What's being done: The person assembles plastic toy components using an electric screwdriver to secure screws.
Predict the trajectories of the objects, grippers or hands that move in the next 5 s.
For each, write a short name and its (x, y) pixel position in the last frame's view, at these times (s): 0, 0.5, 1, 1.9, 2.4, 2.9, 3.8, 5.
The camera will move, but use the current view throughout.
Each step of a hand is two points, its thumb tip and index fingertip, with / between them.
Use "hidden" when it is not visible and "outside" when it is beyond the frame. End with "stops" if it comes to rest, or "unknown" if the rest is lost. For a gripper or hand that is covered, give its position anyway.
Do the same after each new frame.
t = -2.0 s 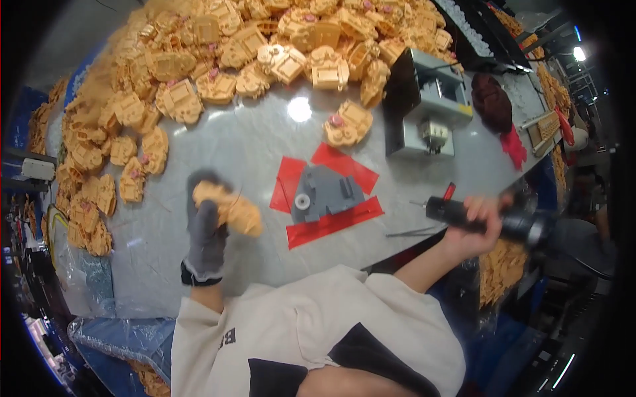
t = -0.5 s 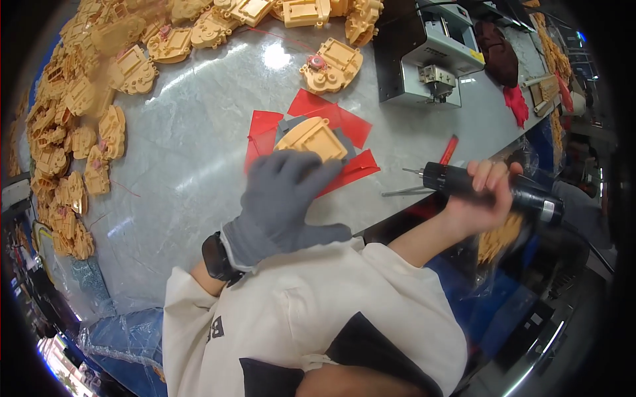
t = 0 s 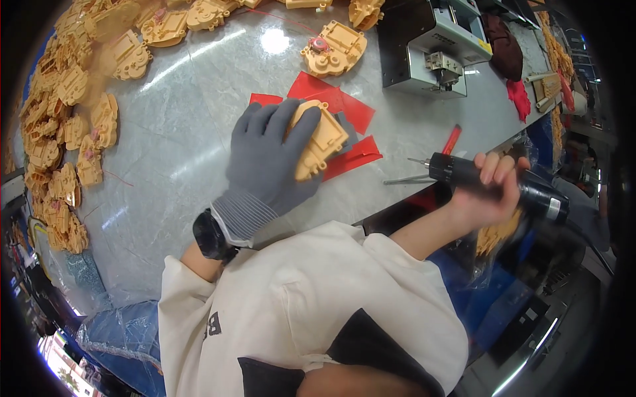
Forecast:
black electric screwdriver: (499, 184) (493, 179) (547, 115) (424, 166) (404, 165) (397, 173) (376, 219) (524, 86)
left hand: (312, 171)/(316, 113) (307, 174)/(330, 133) (350, 158)/(335, 90) (310, 171)/(291, 122) (310, 174)/(295, 124) (312, 172)/(295, 119) (311, 171)/(288, 112) (311, 173)/(282, 108)
right hand: (510, 177)/(524, 156) (504, 171)/(518, 150) (537, 88)/(551, 80) (382, 170)/(436, 109) (382, 177)/(419, 124) (364, 179)/(402, 139) (344, 233)/(401, 195) (500, 64)/(518, 59)

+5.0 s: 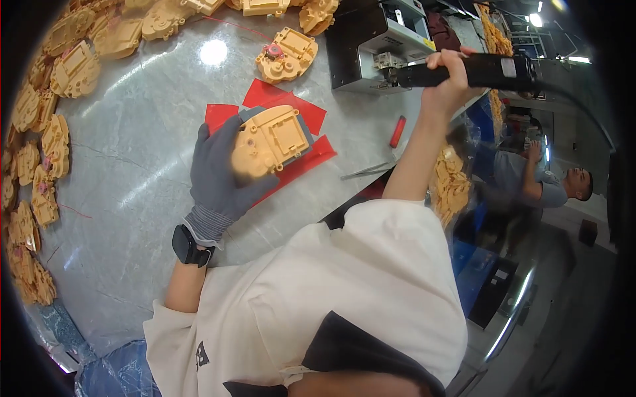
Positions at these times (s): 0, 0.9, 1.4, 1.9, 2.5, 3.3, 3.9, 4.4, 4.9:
black electric screwdriver: (467, 72) (321, 71) (301, 96) (303, 109) (481, 184) (459, 244) (393, 305) (385, 306) (390, 297)
yellow plastic toy housing: (270, 143) (269, 142) (269, 143) (272, 141) (273, 172) (199, 216) (275, 214) stops
left hand: (271, 177)/(238, 116) (273, 176)/(242, 121) (285, 179)/(244, 119) (283, 167)/(244, 119) (258, 187)/(244, 157) (190, 240)/(143, 224) (276, 222)/(242, 186) (272, 225)/(243, 190) (271, 223)/(243, 191)
right hand: (444, 56)/(461, 50) (261, 93)/(289, 31) (283, 90)/(286, 17) (306, 104)/(319, 43) (521, 208)/(535, 182) (509, 293)/(539, 257) (409, 377)/(464, 367) (396, 392)/(459, 388) (412, 382)/(469, 365)

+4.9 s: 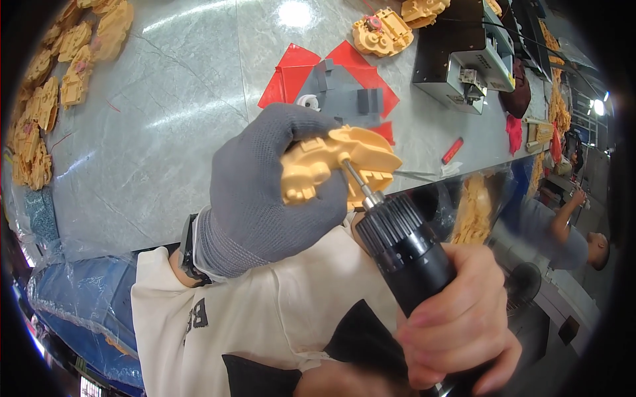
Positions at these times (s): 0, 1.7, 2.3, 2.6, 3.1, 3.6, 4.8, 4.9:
black electric screwdriver: (433, 296) (509, 221) (505, 212) (503, 211) (504, 205) (549, 134) (525, 183) (514, 190)
yellow plastic toy housing: (382, 34) (397, 39) (339, 119) (342, 119) (352, 97) (354, 103) (345, 101) (347, 102)
left hand: (332, 173)/(320, 125) (388, 37)/outside (333, 109)/(349, 65) (338, 144)/(359, 87) (346, 156)/(371, 95) (350, 137)/(363, 71) (333, 145)/(347, 90) (333, 146)/(350, 89)
right hand: outside/(486, 391) (526, 245)/(553, 224) (518, 219)/(539, 205) (515, 219)/(536, 205) (518, 209)/(541, 196) (543, 110)/(557, 115) (512, 161)/(548, 137) (485, 177)/(533, 141)

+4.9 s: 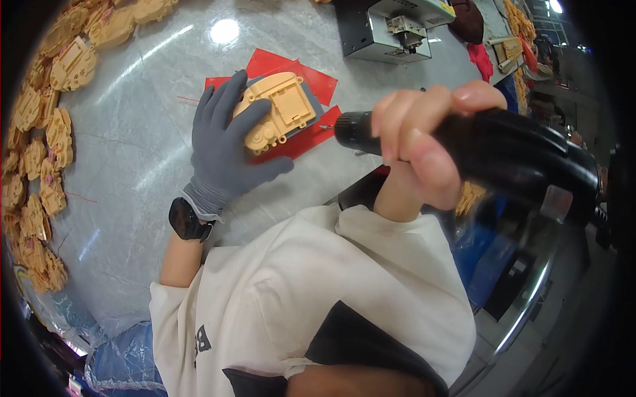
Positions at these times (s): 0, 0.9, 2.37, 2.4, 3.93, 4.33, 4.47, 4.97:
black electric screwdriver: (467, 149) (394, 112) (398, 137) (399, 138) (490, 199) (503, 209) (501, 206) (487, 190)
left hand: (282, 157)/(269, 100) (286, 155)/(272, 106) (285, 161)/(279, 150) (286, 161)/(280, 151) (368, 173)/(386, 156) (371, 167)/(371, 148) (361, 164)/(361, 159) (363, 167)/(362, 164)
right hand: (425, 144)/(474, 76) (408, 133)/(427, 53) (458, 177)/(479, 96) (459, 178)/(479, 96) (505, 216)/(532, 188) (519, 217)/(547, 195) unknown

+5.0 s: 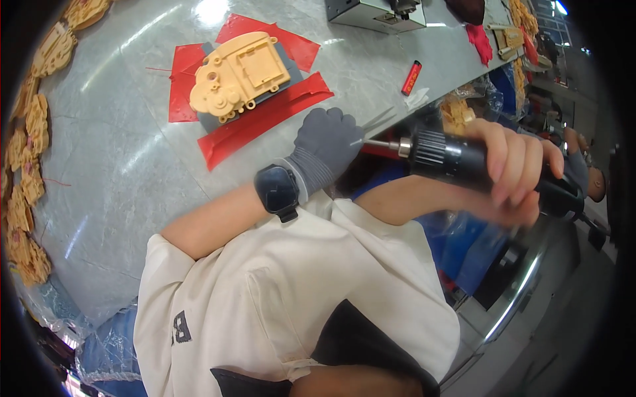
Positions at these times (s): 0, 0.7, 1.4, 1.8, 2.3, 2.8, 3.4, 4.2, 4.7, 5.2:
black electric screwdriver: (492, 169) (386, 116) (365, 89) (375, 74) (377, 79) (383, 81) (377, 69) (377, 72) (399, 72) hidden
left hand: (349, 143)/(348, 140) (272, 113)/(233, 44) (277, 95)/(243, 45) (278, 93)/(244, 50) (275, 95)/(243, 50) (275, 108)/(248, 49) (275, 106)/(249, 51) (267, 100)/(249, 47) (278, 100)/(260, 50) (267, 106)/(240, 54)
right hand: (535, 204)/(557, 175) (372, 134)/(432, 43) (372, 128)/(411, 26) (384, 106)/(414, 13) (392, 113)/(423, 14) (398, 113)/(425, 19) (385, 98)/(407, 11) (378, 95)/(399, 21) (428, 100)/(459, 22) unknown

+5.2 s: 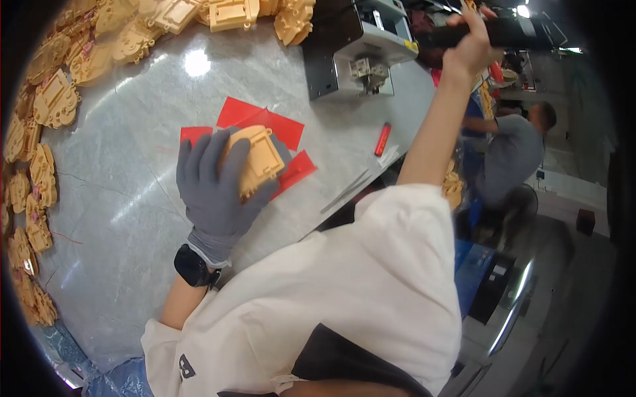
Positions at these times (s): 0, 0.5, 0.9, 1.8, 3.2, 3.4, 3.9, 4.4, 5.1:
black electric screwdriver: (484, 34) (469, 81) (437, 98) (447, 69) (389, 179) (469, 98) (396, 233) (297, 238) (411, 192)
left hand: (265, 183)/(243, 142) (269, 180)/(244, 138) (265, 178)/(239, 137) (259, 187)/(233, 150) (258, 192)/(230, 147) (253, 188)/(229, 146) (254, 192)/(233, 149) (251, 195)/(238, 151) (250, 194)/(233, 154)
right hand: (464, 9)/(485, 10) (451, 61)/(467, 47) (415, 86)/(432, 68) (421, 51)/(438, 47) (350, 180)/(380, 131) (453, 74)/(473, 65) (365, 251)/(450, 201) (263, 234)/(289, 193) (401, 189)/(433, 155)

